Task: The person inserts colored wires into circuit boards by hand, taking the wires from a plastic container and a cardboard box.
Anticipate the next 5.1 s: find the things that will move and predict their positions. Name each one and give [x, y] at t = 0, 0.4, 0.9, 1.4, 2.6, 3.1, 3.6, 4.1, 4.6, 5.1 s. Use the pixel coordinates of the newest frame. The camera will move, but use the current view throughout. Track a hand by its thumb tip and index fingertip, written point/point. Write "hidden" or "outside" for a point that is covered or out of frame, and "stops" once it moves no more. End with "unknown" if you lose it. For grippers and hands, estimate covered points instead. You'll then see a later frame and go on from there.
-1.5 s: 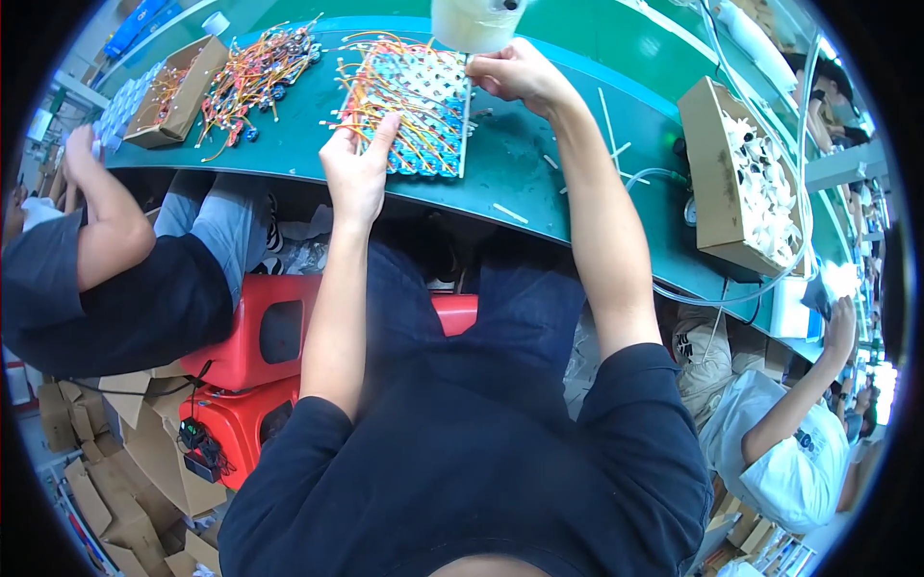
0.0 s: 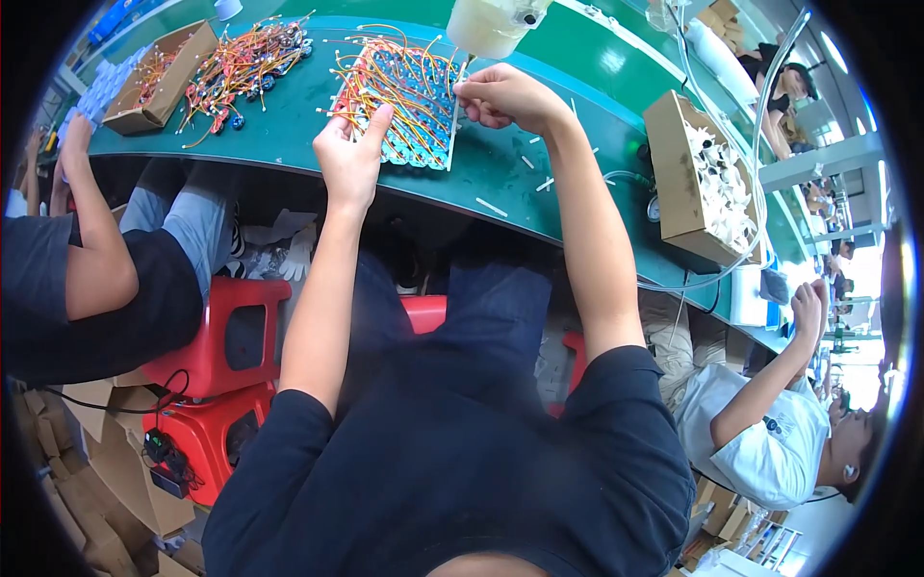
right hand: [458, 90]/[462, 106] [454, 81]/[459, 100] [532, 115]/[544, 129] [445, 94]/[456, 119] [442, 116]/[450, 137] [443, 118]/[457, 128] [512, 119]/[522, 132] [444, 131]/[459, 158] [438, 130]/[454, 154] [517, 122]/[528, 134]

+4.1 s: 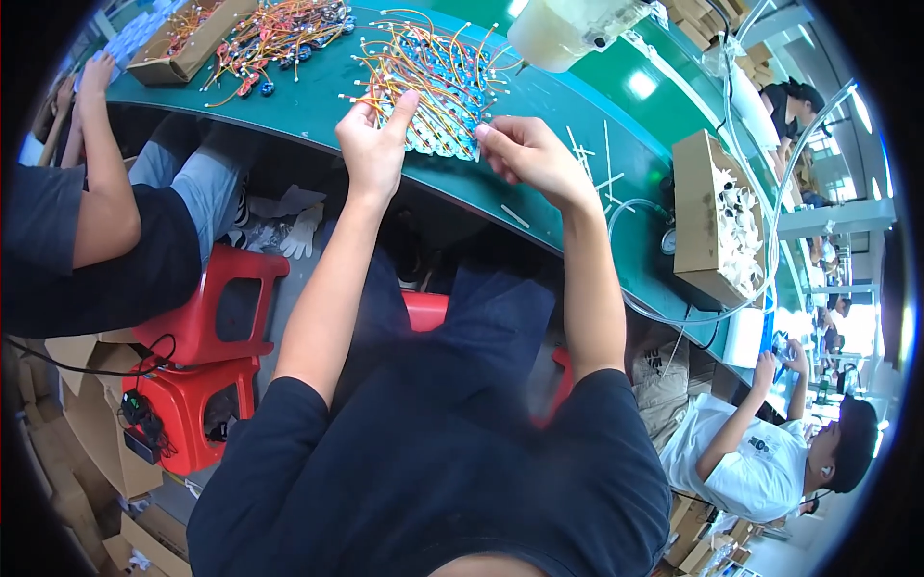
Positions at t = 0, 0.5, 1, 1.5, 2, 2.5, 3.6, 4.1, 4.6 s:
circuit board panel with colored wires: [430, 94] [428, 91] [430, 88] [427, 84] [441, 78] [363, 59] stops
left hand: [415, 94]/[406, 84] [413, 93]/[404, 84] [412, 88]/[403, 80] [412, 90]/[407, 79] [394, 62]/[374, 43] [395, 196]/[381, 180] [365, 232]/[362, 230] stops
right hand: [477, 129]/[487, 159] [471, 128]/[482, 153] [548, 132]/[556, 145] [463, 90]/[462, 105] [491, 89]/[493, 94] [431, 60]/[428, 45] [546, 184]/[473, 233] [511, 212]/[484, 234] [582, 123]/[585, 116]

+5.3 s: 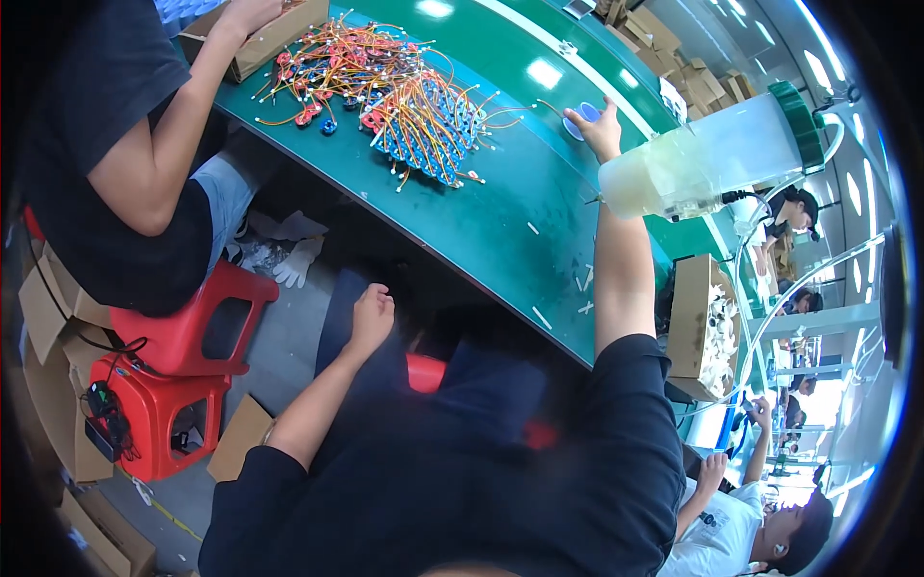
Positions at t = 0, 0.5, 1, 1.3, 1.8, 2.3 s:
small blue plastic cup: [580, 121] [554, 159] [546, 163] stops
left hand: [386, 297]/[384, 288] [390, 292]/[388, 285] [397, 291]/[393, 288] [465, 331]/[471, 312] [482, 332]/[486, 309] [431, 288]/[423, 279]
right hand: [564, 106]/[607, 97] [547, 158]/[576, 119] [577, 414]/[548, 363] [496, 317]/[461, 305] [497, 310]/[466, 298] [496, 317]/[457, 305]

